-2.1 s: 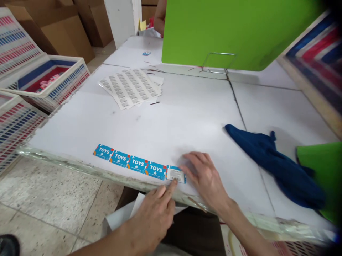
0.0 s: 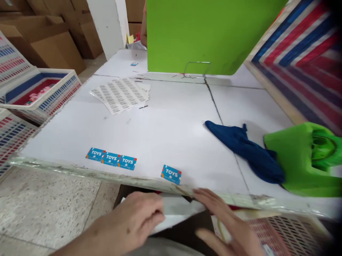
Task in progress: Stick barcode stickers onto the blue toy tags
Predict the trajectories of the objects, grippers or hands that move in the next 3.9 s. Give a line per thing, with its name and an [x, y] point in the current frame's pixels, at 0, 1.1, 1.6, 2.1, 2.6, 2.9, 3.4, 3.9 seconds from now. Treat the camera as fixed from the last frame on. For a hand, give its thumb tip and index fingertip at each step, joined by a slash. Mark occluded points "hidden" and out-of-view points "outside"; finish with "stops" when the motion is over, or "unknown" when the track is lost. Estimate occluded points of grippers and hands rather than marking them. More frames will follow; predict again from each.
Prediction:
white barcode sticker sheet: [166, 212] [153, 209] [152, 209] [143, 206] [142, 206] stops
left hand: [160, 213]/[158, 223] [160, 193]/[148, 203] [156, 192]/[146, 204] [159, 207]/[162, 211] [161, 205]/[164, 207] [161, 205]/[165, 207] [161, 206]/[165, 207] [166, 214]/[166, 203]
right hand: [190, 225]/[186, 201] [177, 208]/[168, 205] [186, 208]/[179, 206] [178, 169]/[177, 174] stops

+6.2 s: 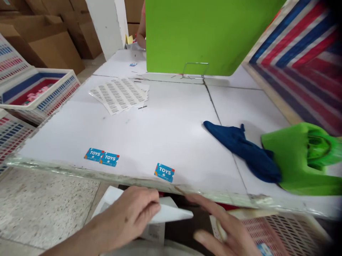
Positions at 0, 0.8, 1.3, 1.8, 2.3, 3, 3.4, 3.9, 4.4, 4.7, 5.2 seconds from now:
white barcode sticker sheet: [150, 212] [150, 202] [140, 211] [130, 226] [131, 223] [143, 217] [152, 222] [149, 221] [147, 223] [148, 227] [158, 217]
left hand: [159, 206]/[157, 217] [123, 180]/[122, 170] [101, 199]/[100, 189] [113, 225]/[121, 211] [152, 209]/[157, 214] [152, 199]/[156, 206] [142, 195]/[142, 206] [132, 196]/[128, 205] [137, 193]/[132, 208] [146, 200]/[136, 218] [149, 199]/[144, 213]

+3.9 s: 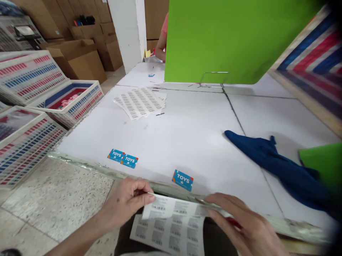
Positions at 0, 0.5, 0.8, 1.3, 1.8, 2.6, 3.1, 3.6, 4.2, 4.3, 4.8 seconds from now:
white barcode sticker sheet: [170, 224] [169, 225] [170, 230] [178, 222] [173, 213] [173, 216] [172, 218] [169, 221] [170, 216] [171, 214] [170, 218]
left hand: [153, 196]/[149, 204] [159, 194]/[154, 208] [167, 202]/[157, 219] [169, 202]/[163, 216] [171, 187]/[164, 202] [172, 193]/[165, 208] [170, 196]/[168, 209] [168, 191]/[161, 207] [164, 187]/[164, 202] [160, 190]/[166, 196] [158, 211]/[165, 210]
right hand: [208, 213]/[203, 205] [184, 205]/[183, 212] [176, 208]/[175, 219] [189, 200]/[181, 184] [183, 199]/[190, 216] [180, 198]/[177, 208] [179, 198]/[179, 212] [174, 203]/[168, 196] [180, 201]/[178, 204] [183, 198]/[180, 202] [187, 200]/[187, 205]

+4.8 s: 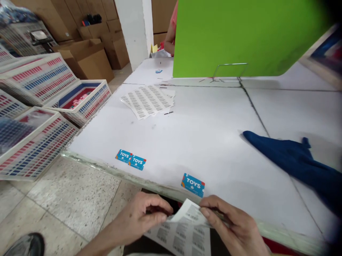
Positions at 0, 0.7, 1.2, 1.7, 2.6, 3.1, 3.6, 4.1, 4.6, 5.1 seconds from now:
white barcode sticker sheet: [182, 229] [183, 231] [184, 232] [181, 233] [180, 235] [179, 234] [179, 231] [180, 229] [190, 230] [190, 233]
left hand: [168, 220]/[175, 219] [174, 213]/[180, 223] [181, 214]/[196, 218] [177, 206]/[188, 215] [177, 210]/[177, 218] [176, 202]/[170, 221] [174, 195]/[166, 211] [172, 192]/[167, 208] [182, 200]/[185, 206] [177, 206]/[182, 213]
right hand: [201, 210]/[201, 215] [202, 209]/[201, 216] [196, 210]/[194, 216] [191, 211]/[187, 215] [187, 211]/[185, 221] [183, 214]/[177, 206] [193, 215]/[187, 200] [198, 225]/[191, 221] [205, 181]/[203, 184] [200, 181]/[198, 185]

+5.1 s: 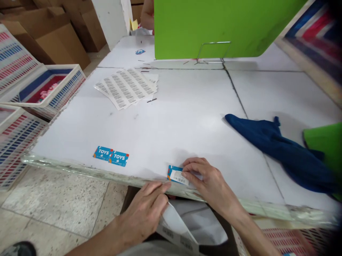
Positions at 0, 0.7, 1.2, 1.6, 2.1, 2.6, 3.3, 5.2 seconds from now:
left hand: [162, 201]/[167, 207] [166, 204]/[171, 209] [165, 204]/[170, 209] [164, 201]/[169, 209] [166, 200]/[170, 207] [167, 199]/[171, 203] [162, 201]/[170, 202] [157, 214]/[170, 200]
right hand: [184, 171]/[182, 175] [182, 171]/[180, 175] [182, 171]/[180, 176] [182, 171]/[180, 176] [182, 171]/[180, 175] [181, 170]/[179, 172] [181, 166]/[186, 148] [199, 235]/[193, 207]

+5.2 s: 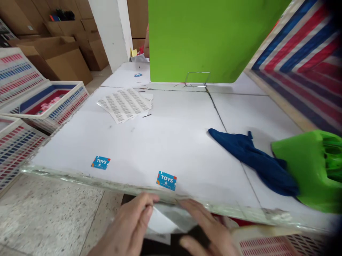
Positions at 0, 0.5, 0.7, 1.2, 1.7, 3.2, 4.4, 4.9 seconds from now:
white barcode sticker sheet: [160, 223] [159, 226] [163, 218] [165, 214] [168, 214] [143, 208] [144, 208] [145, 206]
left hand: [149, 211]/[160, 200] [157, 200]/[154, 202] [159, 201]/[156, 202] [161, 196]/[159, 195] [159, 195]/[159, 196] [160, 207]/[162, 212] [157, 208]/[161, 211] [160, 208]/[160, 209]
right hand: [186, 234]/[181, 209] [178, 219]/[177, 229] [177, 213]/[175, 225] [180, 216]/[170, 208] [190, 214]/[185, 216] [173, 176]/[172, 181] [173, 176]/[172, 183] [167, 177]/[173, 168]

